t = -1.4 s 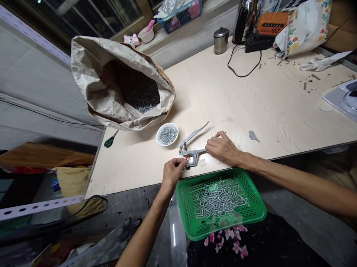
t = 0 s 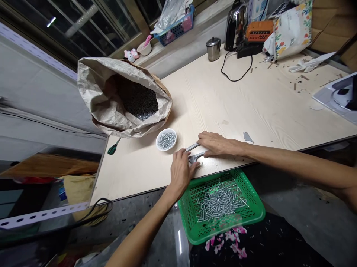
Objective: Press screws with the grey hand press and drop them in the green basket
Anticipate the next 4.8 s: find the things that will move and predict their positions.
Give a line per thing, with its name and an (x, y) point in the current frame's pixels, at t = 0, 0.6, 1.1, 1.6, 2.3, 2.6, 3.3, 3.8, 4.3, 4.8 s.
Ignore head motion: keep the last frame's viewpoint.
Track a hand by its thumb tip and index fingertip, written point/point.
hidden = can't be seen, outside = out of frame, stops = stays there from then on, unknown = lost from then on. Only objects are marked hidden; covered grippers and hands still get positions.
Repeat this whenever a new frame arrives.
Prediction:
grey hand press: (195, 156) (201, 152) (192, 160) (199, 145) (196, 148) (196, 147) (192, 150) (193, 150) (194, 153) (195, 153)
left hand: (195, 160)/(191, 154) (203, 154)/(201, 152) (180, 166)/(180, 170) (191, 163)/(192, 160) (169, 141)/(169, 142) (168, 141)/(169, 143) (183, 161)/(185, 162) (188, 158)/(184, 163) (193, 160)/(186, 167) (194, 161)/(188, 167)
right hand: (205, 156)/(202, 148) (205, 152)/(204, 150) (202, 153)/(203, 155) (210, 139)/(208, 141) (208, 142)/(207, 144) (208, 141)/(208, 144) (208, 145)/(206, 147) (209, 145)/(208, 148) (210, 146)/(211, 151) (209, 148)/(210, 151)

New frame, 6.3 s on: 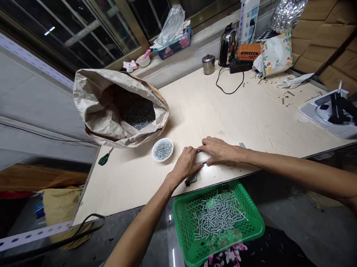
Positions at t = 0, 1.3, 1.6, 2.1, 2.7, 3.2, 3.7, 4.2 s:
grey hand press: (199, 159) (188, 172) (187, 171) (186, 168) (179, 169) (179, 169) (187, 168) (187, 168)
small silver screw: hidden hidden hidden hidden (176, 164) (184, 173) (182, 177) (181, 176)
left hand: (202, 164)/(199, 153) (181, 177)/(180, 182) (177, 181)/(178, 180) (160, 148)/(162, 148) (176, 165)/(178, 168) (184, 174)/(186, 173) (183, 174)/(182, 183) (184, 173)/(182, 181)
right hand: (207, 164)/(202, 153) (199, 163)/(201, 165) (200, 163)/(201, 165) (199, 163)/(200, 164) (188, 161)/(184, 158) (187, 170)/(186, 173) (200, 163)/(201, 166) (200, 162)/(202, 167)

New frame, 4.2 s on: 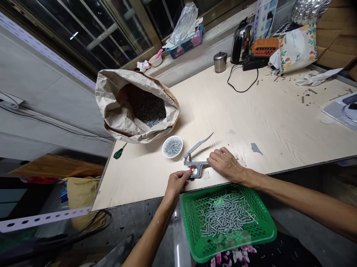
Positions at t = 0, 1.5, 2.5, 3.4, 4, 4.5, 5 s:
grey hand press: (199, 163) (200, 167) (206, 167) (206, 164) (197, 166) (205, 149) (203, 151)
left hand: (194, 169)/(191, 177) (196, 175)/(195, 178) (198, 171)/(194, 170) (205, 164)/(203, 153) (182, 173)/(184, 176) (194, 172)/(198, 171) (199, 190)/(205, 181)
right hand: (210, 160)/(211, 165) (209, 168)/(208, 162) (215, 166)/(212, 157) (215, 166)/(209, 155) (209, 158)/(209, 160) (218, 146)/(217, 148) (217, 150)/(216, 151)

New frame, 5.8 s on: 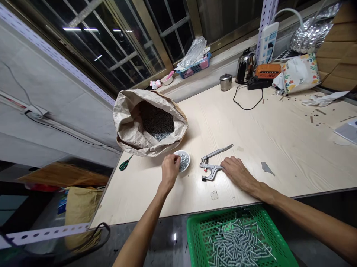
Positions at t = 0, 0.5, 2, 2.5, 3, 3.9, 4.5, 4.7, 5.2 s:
grey hand press: (214, 168) (209, 171) (210, 180) (210, 181) (215, 176) (207, 184) (207, 181) stops
small silver screw: hidden (202, 178) (204, 191) (204, 192) hidden hidden (198, 189) (202, 192) hidden
left hand: (181, 159)/(182, 161) (201, 176)/(201, 177) (210, 190)/(205, 194) (207, 190)/(204, 194) (217, 182)/(216, 166) (196, 176)/(196, 175) (197, 188)/(195, 197) (199, 191)/(197, 195) (181, 166)/(183, 166)
right hand: (224, 166)/(223, 170) (221, 173)/(218, 175) (219, 182)/(214, 168) (222, 184)/(213, 162) (220, 183)/(218, 172) (219, 182)/(218, 177) (218, 176)/(218, 178) stops

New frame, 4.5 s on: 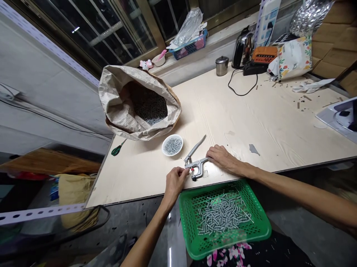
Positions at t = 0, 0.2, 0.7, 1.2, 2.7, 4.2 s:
small silver screw: hidden hidden hidden hidden (194, 169) (197, 178)
left hand: (189, 169)/(187, 176) (190, 172)/(189, 176) (173, 149)/(175, 149) (173, 146)/(177, 148) (194, 167)/(194, 169) (202, 176)/(197, 180)
right hand: (208, 158)/(208, 160) (209, 157)/(209, 159) (209, 157)/(207, 159) (208, 157)/(206, 159) (210, 157)/(211, 159) (211, 168)/(209, 160)

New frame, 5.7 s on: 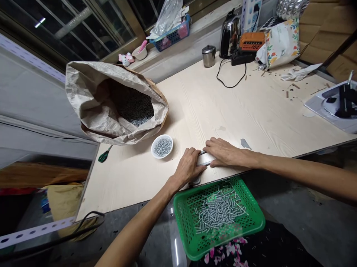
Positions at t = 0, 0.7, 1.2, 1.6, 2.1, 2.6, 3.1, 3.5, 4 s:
grey hand press: (202, 159) (192, 166) (194, 168) (192, 167) (192, 166) (192, 166) (193, 166) (193, 170) (194, 171)
small silver screw: hidden hidden hidden hidden hidden (176, 162) (183, 175) (185, 180) (186, 181)
left hand: (205, 166)/(202, 156) (217, 174)/(216, 172) (187, 174)/(183, 180) (208, 200)/(204, 206) (162, 152)/(166, 154) (175, 162)/(175, 164) (188, 173)/(183, 178) (191, 183)/(184, 183) (191, 183)/(185, 184)
right hand: (210, 164)/(208, 156) (208, 143)/(209, 147) (206, 143)/(207, 148) (206, 143)/(207, 147) (208, 142)/(206, 147) (208, 141)/(206, 147) (207, 142)/(206, 147) (204, 144)/(203, 148) (209, 178)/(197, 149)

